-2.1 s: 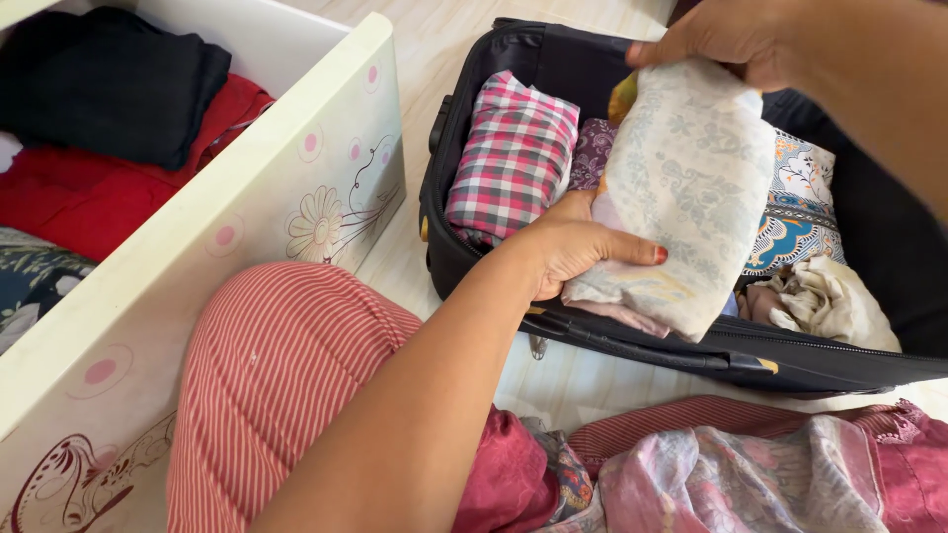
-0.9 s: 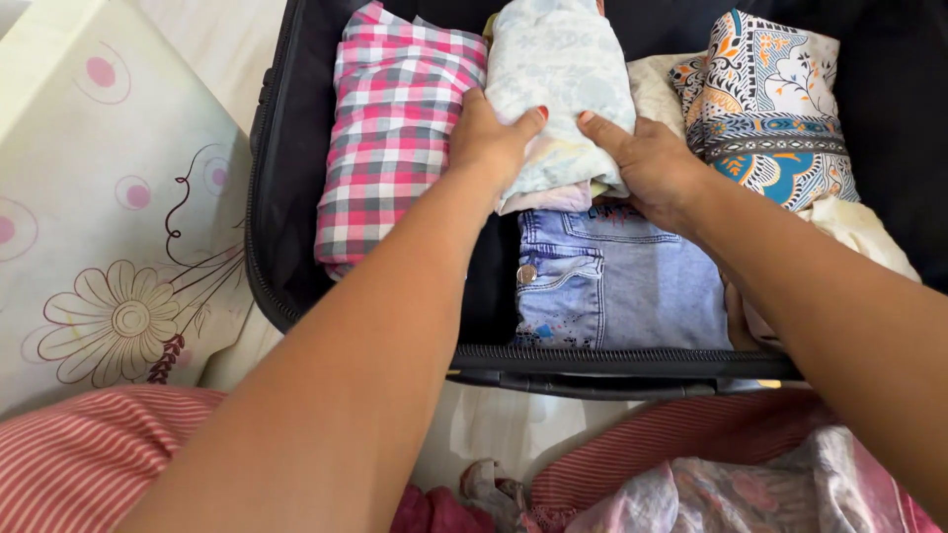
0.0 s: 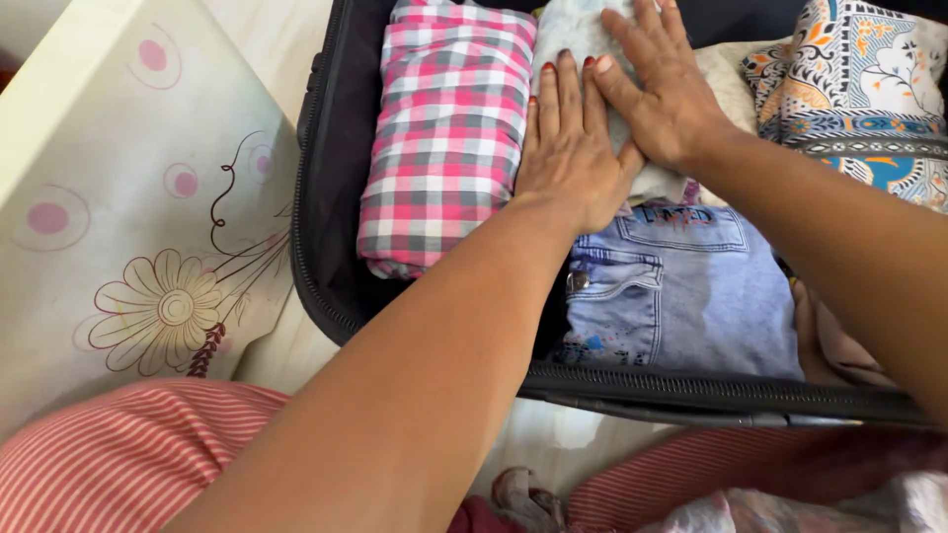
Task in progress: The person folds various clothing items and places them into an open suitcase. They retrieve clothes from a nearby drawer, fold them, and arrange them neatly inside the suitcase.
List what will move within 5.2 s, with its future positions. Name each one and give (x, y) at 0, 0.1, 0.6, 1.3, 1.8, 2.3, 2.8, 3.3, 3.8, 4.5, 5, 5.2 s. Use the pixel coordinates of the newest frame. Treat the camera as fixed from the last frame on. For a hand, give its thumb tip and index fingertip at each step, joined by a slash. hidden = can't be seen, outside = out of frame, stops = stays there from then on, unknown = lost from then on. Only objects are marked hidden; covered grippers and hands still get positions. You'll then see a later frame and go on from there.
folded white pale-print cloth: (595, 89) (602, 94) (600, 101) (599, 98) (601, 100) (598, 97) (605, 92) (599, 104) (596, 103) (595, 116) stops
left hand: (634, 139)/(584, 58) (632, 147)/(582, 68) (626, 150)/(580, 80) (653, 149)/(605, 70) (655, 154)/(609, 73) (652, 141)/(661, 65) (656, 164)/(655, 90) (658, 167)/(657, 88) (659, 172)/(643, 97) (650, 195)/(630, 115) (574, 312)/(558, 236) (516, 313)/(518, 222)
right hand: (600, 71)/(610, 15) (595, 82)/(603, 31) (590, 92)/(596, 47) (625, 241)/(665, 194) (651, 298)/(649, 223) (646, 214)/(650, 165) (688, 161)/(676, 153) (668, 2)/(676, 15) (630, 29)/outside (605, 86)/(617, 50) (601, 330)/(614, 239) (528, 343)/(536, 247)

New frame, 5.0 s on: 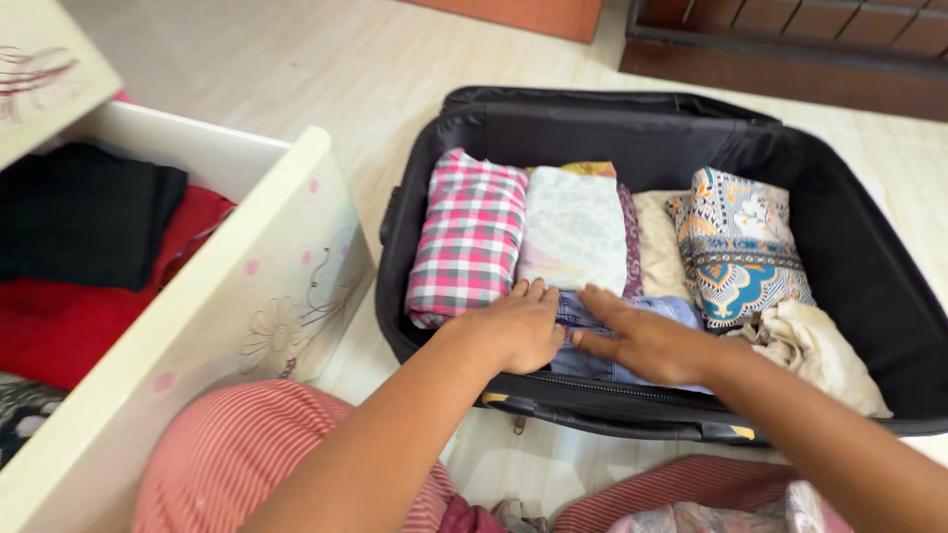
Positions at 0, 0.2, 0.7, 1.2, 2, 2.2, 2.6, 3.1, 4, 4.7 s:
black cloth with white flowers: hidden hidden outside outside outside outside outside outside hidden (105, 263)
left hand: (559, 331)/(547, 288) (523, 322)/(522, 272) (253, 284)/(244, 209) outside outside outside outside outside outside outside/(52, 69)
right hand: (575, 336)/(582, 288) (531, 335)/(533, 286) (277, 289)/(268, 250) outside outside outside outside outside outside (301, 155)/(295, 134)

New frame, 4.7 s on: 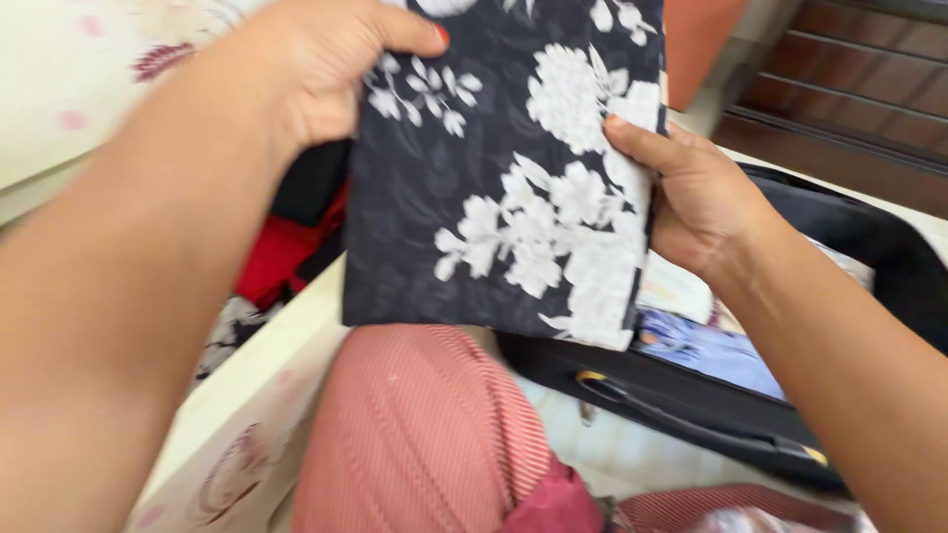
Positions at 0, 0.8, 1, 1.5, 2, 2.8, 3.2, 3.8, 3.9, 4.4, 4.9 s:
black cloth with white flowers: (504, 163) (756, 307) (739, 312) (705, 311) (716, 310) (767, 252) (755, 266) (726, 251) (714, 254) (718, 301) (721, 292)
left hand: (446, 44)/(470, 39) (668, 235)/(678, 226) (653, 242)/(659, 235) (628, 267)/(626, 263) (634, 254)/(635, 260) (700, 197)/(709, 162) (678, 218)/(687, 182) (715, 155)/(698, 163) (706, 169)/(685, 161) (658, 306)/(609, 261) (663, 300)/(603, 283)
right hand: (612, 126)/(590, 113) (814, 297)/(796, 294) (783, 299)/(769, 299) (737, 314)/(736, 320) (759, 298)/(754, 299) (835, 250)/(821, 211) (812, 284)/(815, 243) (802, 284)/(778, 280) (777, 294)/(751, 291) (737, 338)/(734, 348) (764, 297)/(795, 285)

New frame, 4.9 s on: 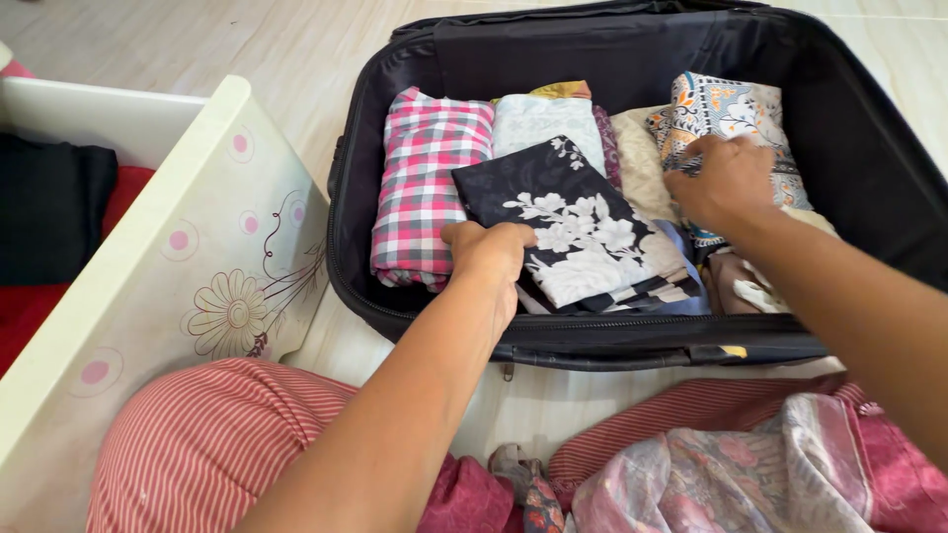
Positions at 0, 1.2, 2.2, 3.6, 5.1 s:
black cloth with white flowers: (570, 225) (596, 218) (723, 131) (715, 152) (722, 162)
left hand: (534, 237)/(471, 232) (555, 250)/(539, 168) (692, 159)/(695, 82) (648, 239)/(653, 200) (514, 314)/(492, 324)
right hand: (662, 180)/(695, 152) (642, 183)/(623, 202) (753, 108)/(767, 78) (680, 158)/(710, 109) (624, 307)/(648, 334)

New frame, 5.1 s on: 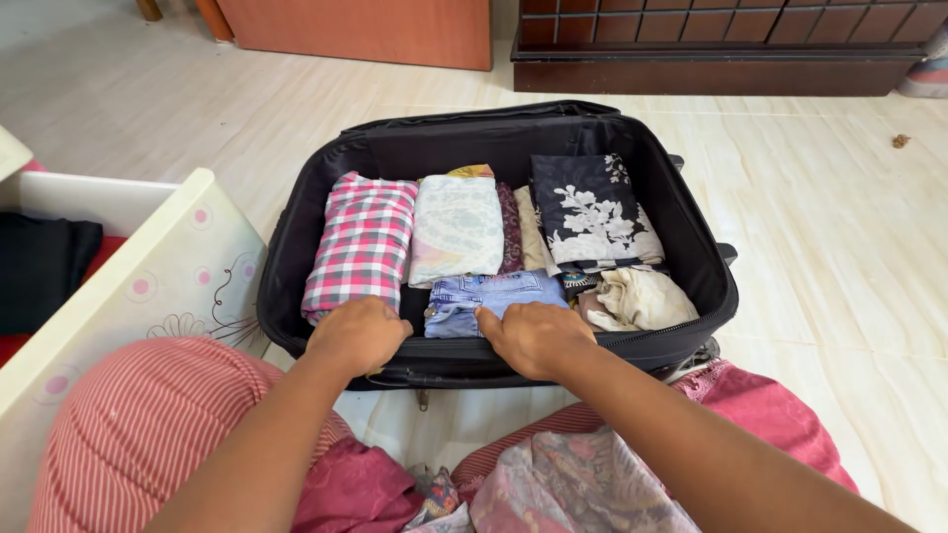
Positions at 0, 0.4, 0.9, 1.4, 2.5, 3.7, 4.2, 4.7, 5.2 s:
open black suitcase: (496, 244) (497, 247) (497, 251) (497, 248) (520, 260) stops
left hand: (406, 327)/(393, 340) (403, 321)/(392, 332) (401, 322)/(386, 329) (393, 325)/(381, 334) (178, 266)/(191, 262) outside outside outside outside
right hand: (482, 313)/(517, 339) (487, 315)/(519, 332) (517, 334)/(511, 331) (519, 334)/(514, 332) (176, 259)/(202, 275) outside outside outside outside

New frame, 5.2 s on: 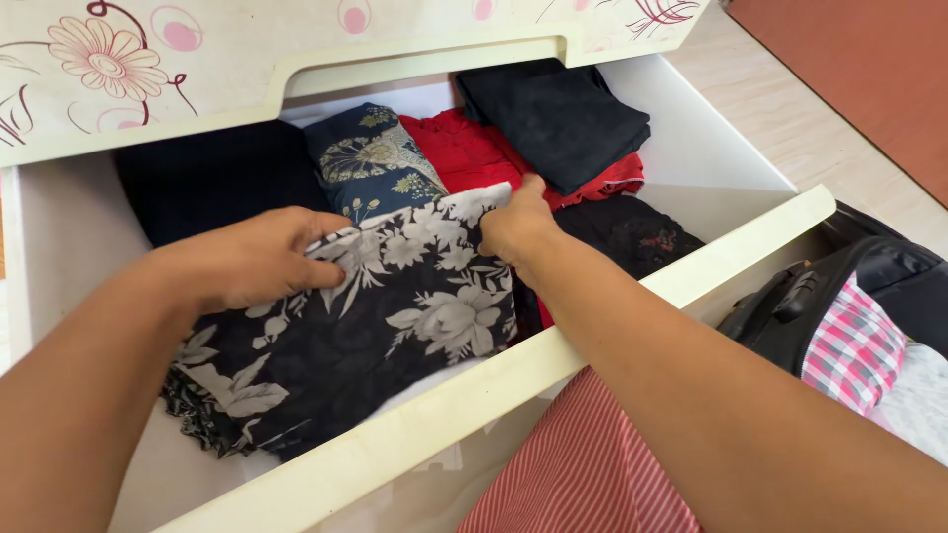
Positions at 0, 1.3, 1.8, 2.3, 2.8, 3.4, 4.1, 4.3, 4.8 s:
black floral cloth with patterned border: (355, 318) (928, 185) outside outside outside outside outside outside outside
left hand: (352, 281)/(373, 269) (624, 53)/(689, 3) outside outside (904, 494)/(911, 445) outside/(932, 426) outside outside outside
right hand: (487, 245)/(520, 191) outside outside outside outside outside outside outside outside

